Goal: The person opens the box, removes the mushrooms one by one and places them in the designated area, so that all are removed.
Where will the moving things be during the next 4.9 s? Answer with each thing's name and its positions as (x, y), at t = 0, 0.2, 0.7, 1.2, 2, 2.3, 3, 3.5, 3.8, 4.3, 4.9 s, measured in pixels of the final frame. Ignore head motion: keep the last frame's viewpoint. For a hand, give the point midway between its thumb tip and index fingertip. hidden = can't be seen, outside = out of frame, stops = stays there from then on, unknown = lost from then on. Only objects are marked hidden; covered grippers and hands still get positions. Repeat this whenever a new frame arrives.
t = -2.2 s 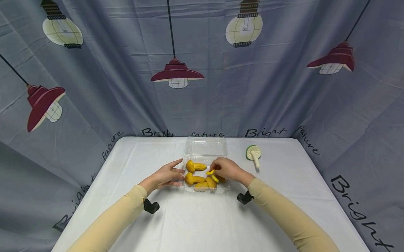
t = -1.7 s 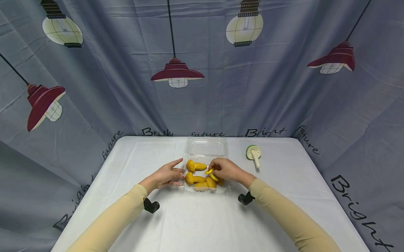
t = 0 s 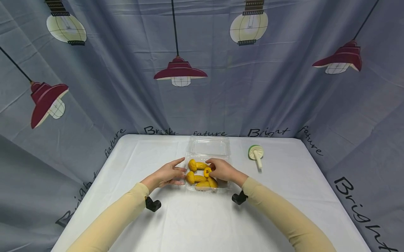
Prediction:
small yellow funnel-shaped mushroom: (208, 172) (209, 172) (208, 172) (208, 170) (217, 156) (226, 150) (248, 143) (263, 142) (272, 143) (278, 150) (276, 158)
right hand: (211, 169) (212, 171) (211, 171) (209, 168) (220, 155) (229, 150) (251, 143) (267, 140) (276, 142) (282, 149) (280, 156)

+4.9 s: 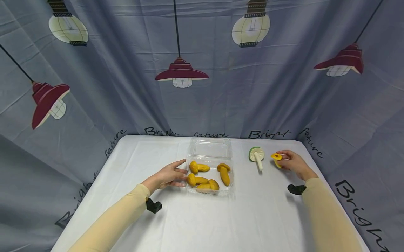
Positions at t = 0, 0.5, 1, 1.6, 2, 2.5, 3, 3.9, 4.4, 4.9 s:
right hand: (280, 158) (280, 161) (280, 161) (282, 161) (287, 157) (287, 148) (278, 143) (257, 144) (246, 148) (238, 153)

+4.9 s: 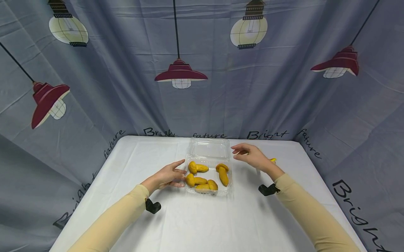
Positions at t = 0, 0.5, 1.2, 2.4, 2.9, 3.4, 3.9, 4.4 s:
right hand: (236, 153) (229, 158) (219, 164) (207, 172) (206, 175) (203, 176) (197, 176) (195, 178)

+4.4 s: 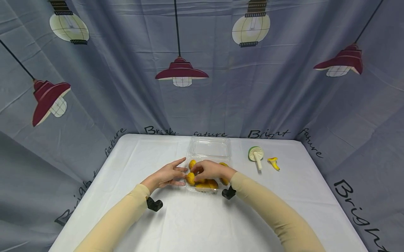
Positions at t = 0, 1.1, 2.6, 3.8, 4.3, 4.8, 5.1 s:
thick orange-yellow mushroom with rounded cap: (196, 180) (196, 180) (196, 180) (197, 177) (199, 173) (202, 169) (203, 167)
right hand: (195, 177) (194, 178) (194, 182) (196, 174) (198, 171) (201, 168) (202, 165)

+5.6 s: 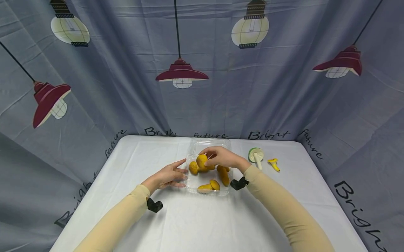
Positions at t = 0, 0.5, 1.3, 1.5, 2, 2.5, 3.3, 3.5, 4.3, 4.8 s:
thick orange-yellow mushroom with rounded cap: (205, 163) (209, 158) (219, 150) (223, 148) (235, 143) (247, 140) (265, 141) (270, 143) (284, 149) (287, 155)
right hand: (205, 160) (210, 155) (222, 147) (226, 145) (238, 140) (250, 136) (269, 137) (274, 138) (289, 143) (292, 150)

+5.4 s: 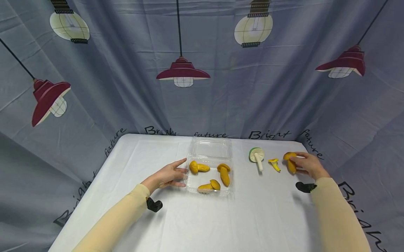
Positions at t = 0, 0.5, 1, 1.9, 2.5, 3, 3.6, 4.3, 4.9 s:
right hand: (298, 157) (299, 159) (302, 159) (300, 148) (285, 141) (271, 140) (254, 142) (238, 147) (223, 151)

